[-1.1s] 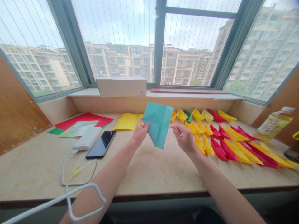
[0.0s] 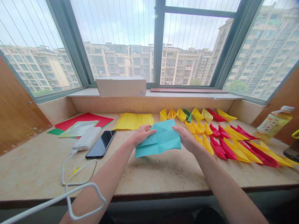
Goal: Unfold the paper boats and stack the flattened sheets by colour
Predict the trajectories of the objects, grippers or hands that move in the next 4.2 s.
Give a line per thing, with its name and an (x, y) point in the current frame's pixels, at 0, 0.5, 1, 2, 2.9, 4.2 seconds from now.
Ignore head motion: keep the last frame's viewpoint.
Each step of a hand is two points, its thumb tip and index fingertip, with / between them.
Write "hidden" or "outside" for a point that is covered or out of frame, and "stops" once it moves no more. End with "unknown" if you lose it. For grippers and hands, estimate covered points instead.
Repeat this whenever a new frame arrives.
teal origami paper: (159, 139) (158, 138) (156, 141) (154, 128) (166, 125) (162, 122)
left hand: (158, 131)/(158, 130) (157, 129)/(155, 129) (157, 127)/(157, 130) (145, 118)/(143, 119) (162, 131)/(158, 128) (159, 125)/(155, 125)

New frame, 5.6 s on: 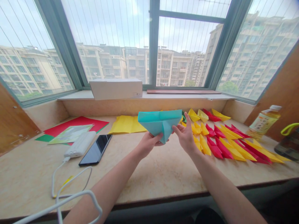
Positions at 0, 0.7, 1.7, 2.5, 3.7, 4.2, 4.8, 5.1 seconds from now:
teal origami paper: (160, 123) (159, 121) (161, 129) (154, 131) (157, 129) (158, 123) (161, 123) (162, 125)
left hand: (164, 134)/(166, 132) (163, 133)/(165, 131) (157, 130)/(149, 115) (156, 128)/(144, 116) (155, 130)/(154, 125) (156, 130)/(157, 121) (159, 134)/(160, 124) (154, 129)/(164, 126)
right hand: (174, 126)/(179, 114) (166, 133)/(164, 139) (167, 132)/(167, 134) (172, 126)/(166, 134) (169, 130)/(166, 136) (161, 139)/(157, 138) (162, 141)/(157, 133) (162, 138)/(159, 126)

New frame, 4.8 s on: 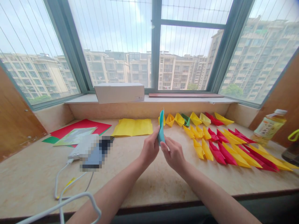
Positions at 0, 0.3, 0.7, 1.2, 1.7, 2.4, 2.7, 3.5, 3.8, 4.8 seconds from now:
teal origami paper: (162, 127) (163, 129) (164, 129) (160, 128) (160, 131) (162, 135) (161, 135) (160, 133) (157, 134) (156, 133)
left hand: (160, 137)/(162, 127) (155, 133)/(165, 130) (158, 132)/(161, 126) (155, 130)/(158, 128) (163, 136)/(163, 131) (163, 141)/(165, 135) (161, 141)/(162, 136) (159, 136)/(158, 136) (157, 136)/(156, 136) (157, 135)/(155, 138)
right hand: (163, 144)/(158, 137) (163, 142)/(160, 130) (165, 139)/(163, 127) (161, 145)/(155, 137) (165, 142)/(161, 133) (174, 132)/(173, 124) (173, 133)/(172, 125) (173, 132)/(175, 126) (172, 134)/(170, 133) (172, 134)/(169, 133)

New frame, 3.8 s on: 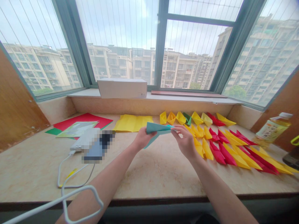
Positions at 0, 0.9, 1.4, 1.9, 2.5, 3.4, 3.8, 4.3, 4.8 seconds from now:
teal origami paper: (158, 131) (157, 130) (157, 131) (157, 134) (158, 130) (163, 132) (161, 132) (162, 128) (169, 122)
left hand: (158, 133)/(157, 133) (158, 132)/(156, 135) (152, 126)/(156, 126) (153, 129)/(156, 127) (154, 129)/(151, 133) (161, 136)/(161, 136) (161, 136)/(160, 136) (153, 124)/(155, 128) (154, 126)/(157, 129)
right hand: (173, 131)/(171, 130) (174, 131)/(170, 131) (166, 139)/(163, 132) (163, 144)/(158, 139) (171, 134)/(169, 133) (179, 127)/(178, 125) (173, 130)/(172, 127) (177, 128)/(175, 131) (183, 124)/(181, 128)

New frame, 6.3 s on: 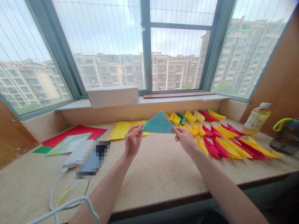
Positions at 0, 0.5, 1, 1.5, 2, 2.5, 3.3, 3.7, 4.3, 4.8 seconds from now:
left hand: (144, 130)/(145, 124) (142, 127)/(141, 128) (143, 128)/(141, 125) (143, 127)/(144, 130) (139, 125)/(142, 128) (151, 135)/(155, 139) (154, 136)/(152, 134) (153, 135)/(154, 137) (149, 131)/(150, 130) (153, 134)/(152, 128)
right hand: (173, 128)/(172, 132) (172, 129)/(171, 132) (172, 129)/(170, 130) (172, 129)/(170, 130) (172, 128)/(171, 130) (176, 126)/(176, 127) (178, 125)/(178, 125) stops

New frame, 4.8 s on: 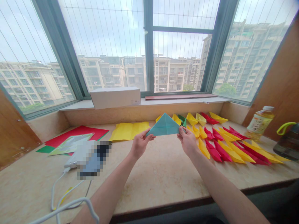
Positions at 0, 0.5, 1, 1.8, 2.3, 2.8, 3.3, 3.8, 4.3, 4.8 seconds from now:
teal origami paper: (164, 126) (162, 126) (160, 125) (159, 126) (159, 125) (151, 127) (155, 128) (158, 129) (159, 130) (163, 138)
left hand: (154, 135)/(153, 129) (149, 132)/(151, 133) (149, 133)/(149, 128) (144, 133)/(148, 135) (150, 135)/(153, 140) (162, 144)/(165, 139) (156, 136)/(161, 143) (157, 138)/(162, 146) (158, 138)/(157, 146) (159, 144)/(154, 154)
right hand: (179, 127)/(179, 128) (178, 127)/(178, 127) (177, 128)/(176, 125) (175, 130)/(175, 128) (172, 133)/(171, 130) (162, 144)/(156, 136) (169, 133)/(170, 124) (164, 138)/(170, 125) (165, 136)/(164, 139) (172, 131)/(171, 139)

